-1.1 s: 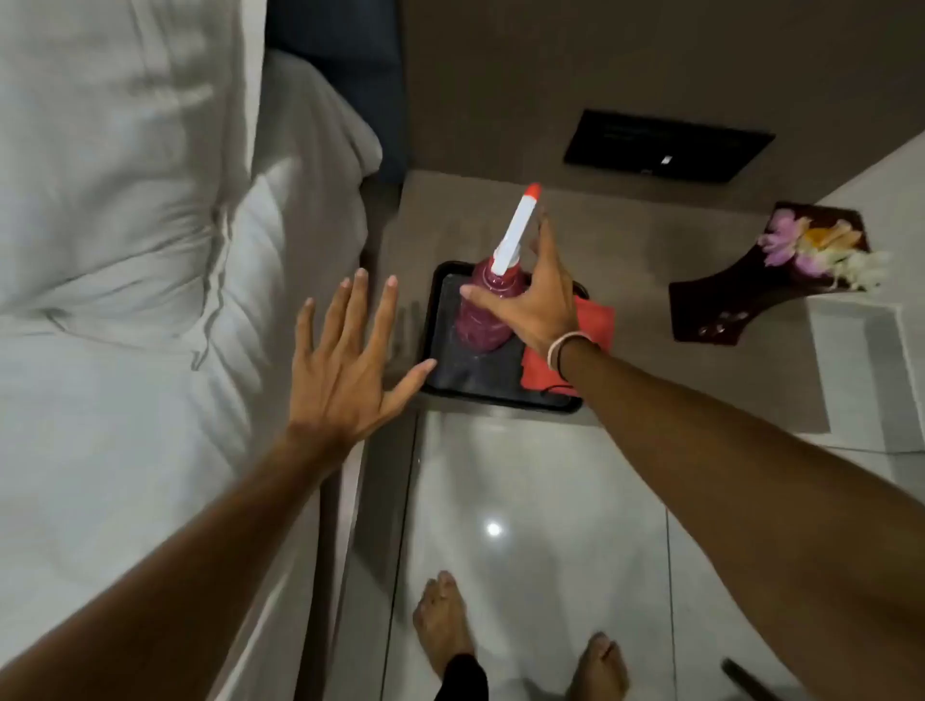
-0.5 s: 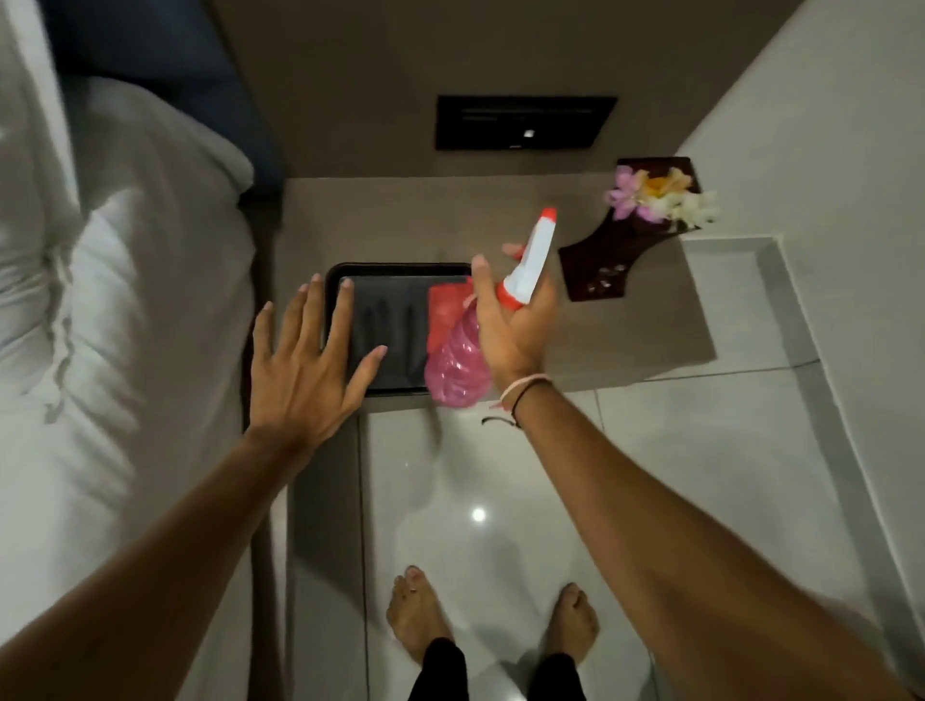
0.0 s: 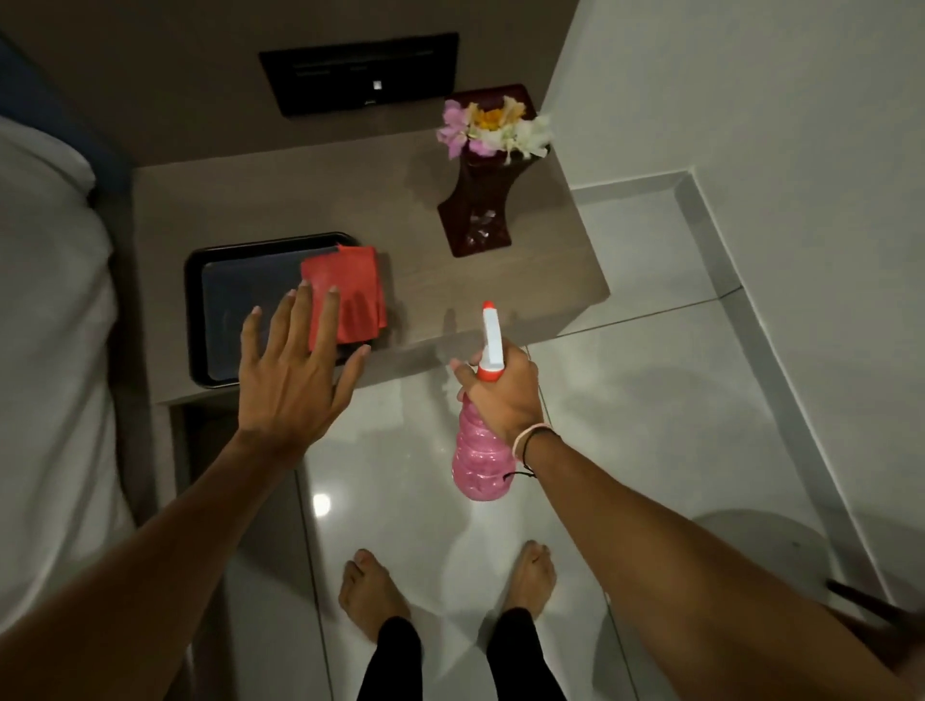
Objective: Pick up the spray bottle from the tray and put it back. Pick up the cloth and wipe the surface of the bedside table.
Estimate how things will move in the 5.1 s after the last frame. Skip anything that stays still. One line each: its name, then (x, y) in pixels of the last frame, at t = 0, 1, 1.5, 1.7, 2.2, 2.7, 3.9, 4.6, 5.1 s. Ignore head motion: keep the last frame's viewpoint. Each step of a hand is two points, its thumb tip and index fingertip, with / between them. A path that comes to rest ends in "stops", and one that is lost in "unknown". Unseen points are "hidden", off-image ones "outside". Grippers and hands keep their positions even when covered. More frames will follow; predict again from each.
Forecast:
pink spray bottle: (486, 412) (225, 265) (187, 263) stops
red folded cloth: (345, 293) (345, 293) (345, 293) (345, 293) (327, 288) (515, 322) (501, 269) (469, 189) (511, 163)
left hand: (362, 353)/(324, 296) (172, 379)/(116, 331) (163, 381)/(111, 337) (179, 385)/(128, 341) (222, 394)/(176, 345) (405, 278)/(364, 219) (495, 146)/(524, 86) (487, 88)/(507, 29) (487, 94)/(505, 36)
right hand: (451, 362)/(474, 362) (172, 211)/(216, 193) (145, 281)/(199, 199) (317, 297)/(360, 258) (329, 301)/(342, 291) (507, 341)/(501, 317) (486, 284)/(503, 258) (456, 208)/(461, 168) (506, 214)/(527, 152)

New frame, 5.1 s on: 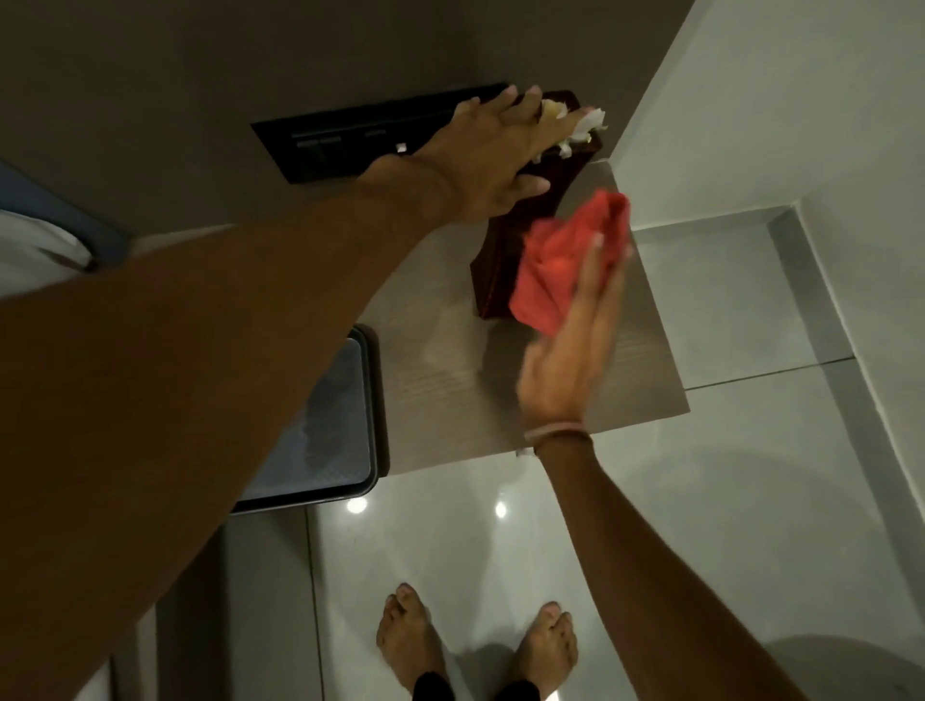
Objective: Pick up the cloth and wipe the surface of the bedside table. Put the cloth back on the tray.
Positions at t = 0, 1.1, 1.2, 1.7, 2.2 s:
red folded cloth: (567, 263) (595, 478) (601, 491) (471, 492) (293, 415)
left hand: (538, 181)/(569, 100) (551, 272)/(598, 196) (556, 278)/(599, 198) (400, 396)/(445, 419) (296, 398)/(292, 377)
right hand: (557, 328)/(590, 255) (580, 480)/(606, 434) (588, 485)/(610, 441) (503, 462)/(488, 432) (354, 405)/(340, 378)

